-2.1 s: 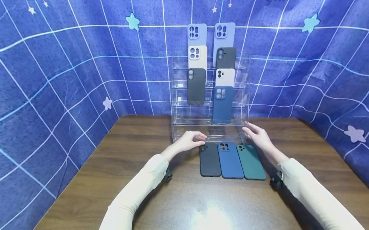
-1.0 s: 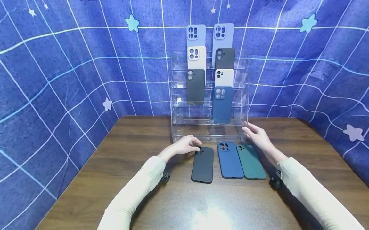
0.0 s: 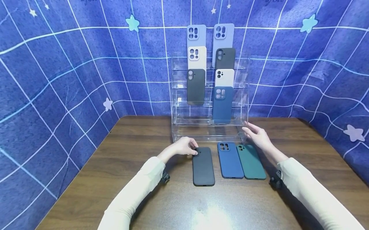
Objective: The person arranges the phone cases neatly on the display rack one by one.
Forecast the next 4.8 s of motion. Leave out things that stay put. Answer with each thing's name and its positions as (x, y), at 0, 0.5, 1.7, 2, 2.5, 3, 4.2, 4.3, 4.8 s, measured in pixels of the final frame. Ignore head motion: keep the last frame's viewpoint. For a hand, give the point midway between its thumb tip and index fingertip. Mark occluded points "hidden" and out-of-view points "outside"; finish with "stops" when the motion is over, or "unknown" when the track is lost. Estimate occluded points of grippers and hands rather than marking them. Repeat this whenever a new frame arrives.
black phone case: (203, 167) (197, 159) (195, 140) (194, 134) (192, 120) (190, 106) (195, 106) stops
left hand: (193, 151) (191, 141) (184, 123) (183, 116) (180, 104) (178, 91) (185, 93) (183, 93) (172, 98)

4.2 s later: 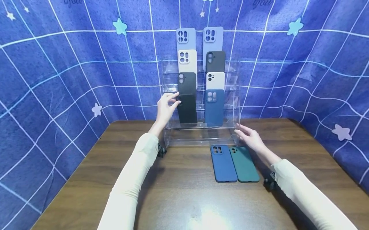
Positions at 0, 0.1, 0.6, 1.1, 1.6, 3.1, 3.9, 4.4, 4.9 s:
green phone case: (244, 164) (244, 164) (244, 164) (244, 164) (244, 164) (249, 164) (247, 154) (238, 143) (221, 138)
left hand: (176, 97) (174, 97) (163, 101) (161, 114) (161, 122) (163, 125) stops
right hand: (233, 127) (232, 127) (232, 127) (234, 132) (235, 148) (244, 148) (246, 136) (240, 127) (223, 122)

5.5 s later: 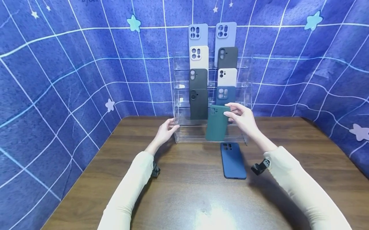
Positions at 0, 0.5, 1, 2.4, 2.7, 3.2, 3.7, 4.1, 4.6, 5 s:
green phone case: (218, 123) (204, 121) (200, 123) stops
right hand: (221, 109) (207, 108) (203, 110) (224, 135) (227, 142) (228, 150) (231, 148) (232, 152) (233, 156) (232, 147)

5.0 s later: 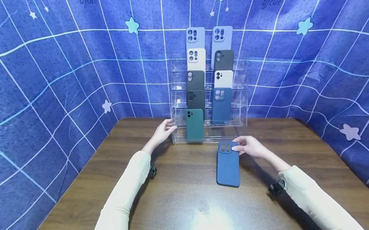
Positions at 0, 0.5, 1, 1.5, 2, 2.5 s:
dark blue phone case: (228, 164) (228, 150) (229, 134) (227, 119) (222, 122) (222, 123)
right hand: (228, 147) (230, 132) (231, 117) (229, 105) (225, 108) (230, 110)

